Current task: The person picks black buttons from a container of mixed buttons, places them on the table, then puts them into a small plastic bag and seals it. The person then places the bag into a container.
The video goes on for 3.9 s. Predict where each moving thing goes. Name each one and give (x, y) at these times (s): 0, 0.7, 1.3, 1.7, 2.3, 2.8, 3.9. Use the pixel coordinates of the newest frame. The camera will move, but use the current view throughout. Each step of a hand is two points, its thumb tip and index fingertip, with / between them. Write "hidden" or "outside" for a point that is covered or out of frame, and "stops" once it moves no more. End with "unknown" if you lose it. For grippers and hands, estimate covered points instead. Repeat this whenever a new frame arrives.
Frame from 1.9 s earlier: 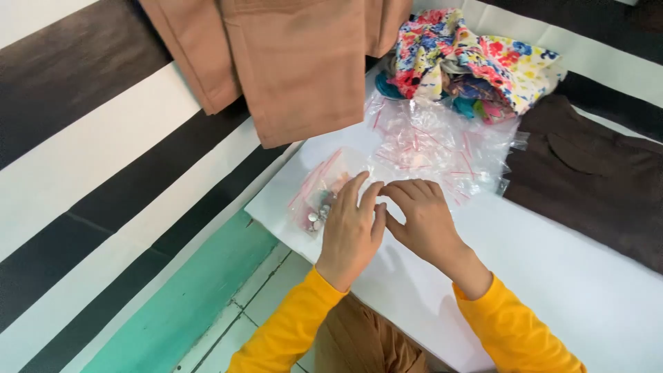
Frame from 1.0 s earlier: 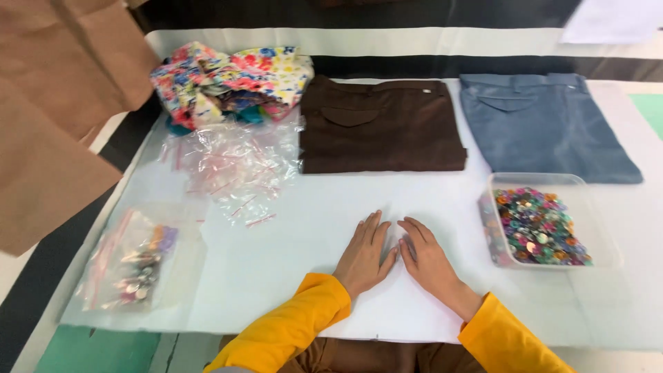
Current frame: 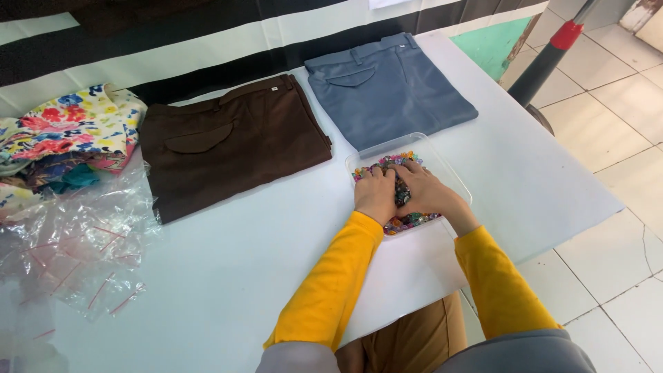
left hand: (390, 203)/(389, 176) (387, 181)/(386, 168) (392, 188)/(390, 169) (391, 185)/(387, 152) (412, 185)/(415, 176) (394, 175)/(391, 160) (393, 173)/(394, 166)
right hand: (395, 218)/(391, 166) (409, 190)/(402, 170) (405, 181)/(400, 169) (408, 176)/(404, 171) (407, 183)/(400, 171) (398, 189)/(388, 172) (400, 176)/(394, 165)

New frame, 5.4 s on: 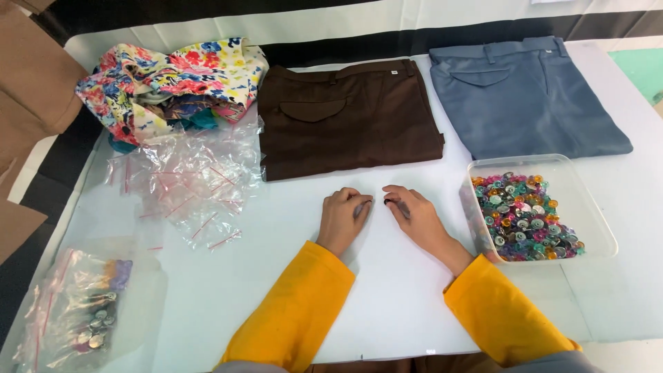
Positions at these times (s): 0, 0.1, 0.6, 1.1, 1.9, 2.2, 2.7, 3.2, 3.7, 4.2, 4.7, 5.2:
left hand: (368, 203)/(369, 200) (369, 204)/(370, 201) (372, 208)/(370, 199) (369, 206)/(366, 197) (370, 209)/(363, 191) (398, 211)/(397, 190) (505, 235)/(507, 209) (502, 220)/(510, 199) (528, 193)/(536, 180) (539, 210)/(557, 182) (550, 197)/(551, 187) (543, 193)/(536, 185)
right hand: (390, 202)/(385, 193) (388, 203)/(383, 193) (393, 203)/(386, 194) (392, 204)/(383, 198) (394, 202)/(386, 191) (455, 227)/(450, 217) (515, 258)/(518, 219) (524, 225)/(521, 196) (544, 207)/(533, 194) (553, 204)/(541, 195) (548, 208)/(544, 198) (579, 208)/(560, 176)

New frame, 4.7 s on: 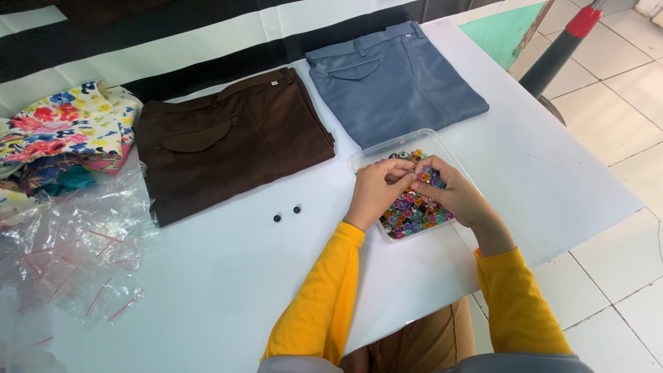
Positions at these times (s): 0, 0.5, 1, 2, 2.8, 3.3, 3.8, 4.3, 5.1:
black button: hidden hidden (398, 179) (207, 224) (226, 237) (225, 239) (223, 238) hidden hidden
black button: hidden hidden hidden (251, 220) (241, 231) stops
left hand: (413, 173)/(414, 163) (409, 172)/(402, 165) (410, 181)/(408, 174) (206, 228)/(201, 223) (227, 242)/(223, 235) (227, 245)/(225, 236) (225, 243)/(223, 235) (243, 231)/(241, 225) (245, 232)/(241, 223)
right hand: (416, 183)/(411, 175) (437, 178)/(415, 153) (426, 213)/(426, 203) (256, 220)/(249, 217) (243, 231)/(240, 229) (263, 222)/(254, 211) (268, 222)/(260, 216) (279, 216)/(272, 208) (279, 218)/(273, 207)

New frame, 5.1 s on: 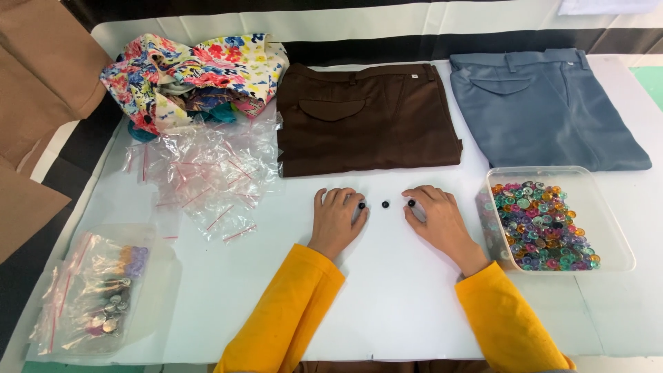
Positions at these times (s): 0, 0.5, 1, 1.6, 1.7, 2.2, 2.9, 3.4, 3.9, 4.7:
black button: hidden hidden hidden hidden hidden hidden (584, 223) (582, 211) (536, 176) hidden
left hand: (366, 209)/(362, 199) (395, 217)/(399, 196) (523, 247)/(519, 228) (517, 229)/(525, 212) (527, 230)/(531, 208) (557, 215)/(559, 190) (571, 228)/(576, 218) (578, 218)/(580, 208) (529, 178)/(542, 183) (518, 216)/(519, 220)
right hand: (406, 208)/(402, 196) (431, 233)/(429, 213) (531, 265)/(539, 228) (530, 240)/(532, 218) (541, 232)/(540, 217) (576, 228)/(564, 208) (594, 234)/(559, 203) (586, 218)/(580, 190) (583, 223)/(565, 197) (551, 244)/(552, 238)

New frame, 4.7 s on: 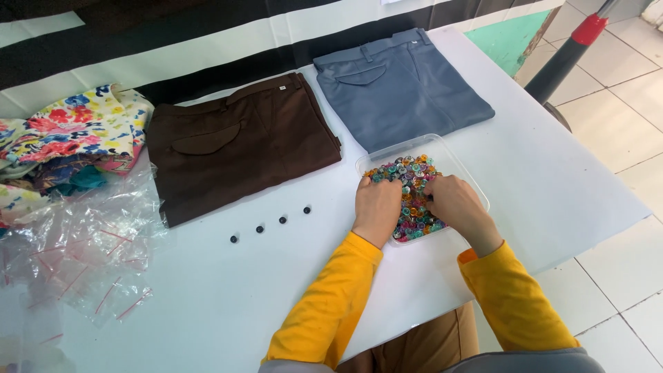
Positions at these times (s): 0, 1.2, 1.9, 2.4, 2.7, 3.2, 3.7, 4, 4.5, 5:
black button: hidden (413, 184) (404, 174) hidden hidden hidden (286, 237) stops
black button: hidden (422, 182) (416, 172) (310, 223) (308, 225) (307, 228) stops
left hand: (391, 194)/(393, 197) (418, 193)/(419, 179) (405, 180)/(411, 169) (290, 241)/(295, 236) (278, 244)/(279, 231) (285, 240)/(285, 234) (286, 243)/(284, 234) (283, 243)/(277, 225) (399, 230)/(400, 218) (402, 219)/(400, 220)
right hand: (427, 208)/(427, 203) (428, 182)/(418, 177) (420, 177)/(415, 168) (313, 229)/(307, 224) (308, 227)/(304, 224) (307, 232)/(303, 225) (305, 234)/(303, 225) (307, 234)/(301, 222) (410, 233)/(408, 223) (395, 253)/(399, 209)

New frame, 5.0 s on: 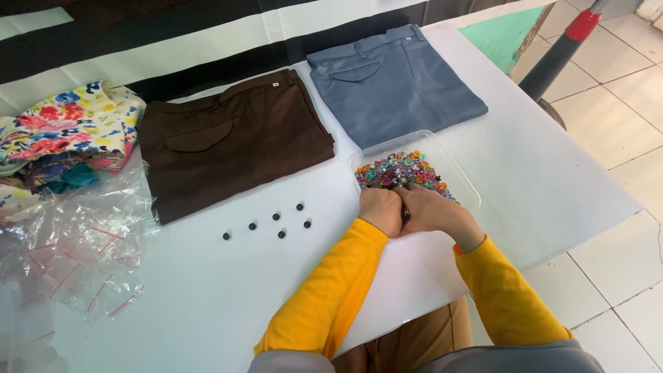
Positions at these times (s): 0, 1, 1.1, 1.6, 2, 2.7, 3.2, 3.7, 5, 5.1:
black button: hidden hidden hidden hidden hidden hidden (404, 177) (402, 173) (384, 171) (371, 180)
left hand: (395, 211)/(393, 212) (393, 193)/(390, 189) (394, 191)/(390, 186) (399, 182)/(391, 183) (401, 182)/(391, 182) (408, 178)/(410, 169) (405, 182)/(407, 165) (401, 178)/(401, 171) (386, 173)/(392, 163) (372, 185)/(377, 175)
right hand: (388, 245)/(392, 201) (409, 192)/(404, 176) (406, 188)/(400, 174) (414, 173)/(407, 166) (407, 182)/(403, 172) (418, 169)/(411, 164) (411, 181)/(406, 176) (408, 183)/(406, 173) (409, 170)/(401, 165) (406, 173)/(397, 169)

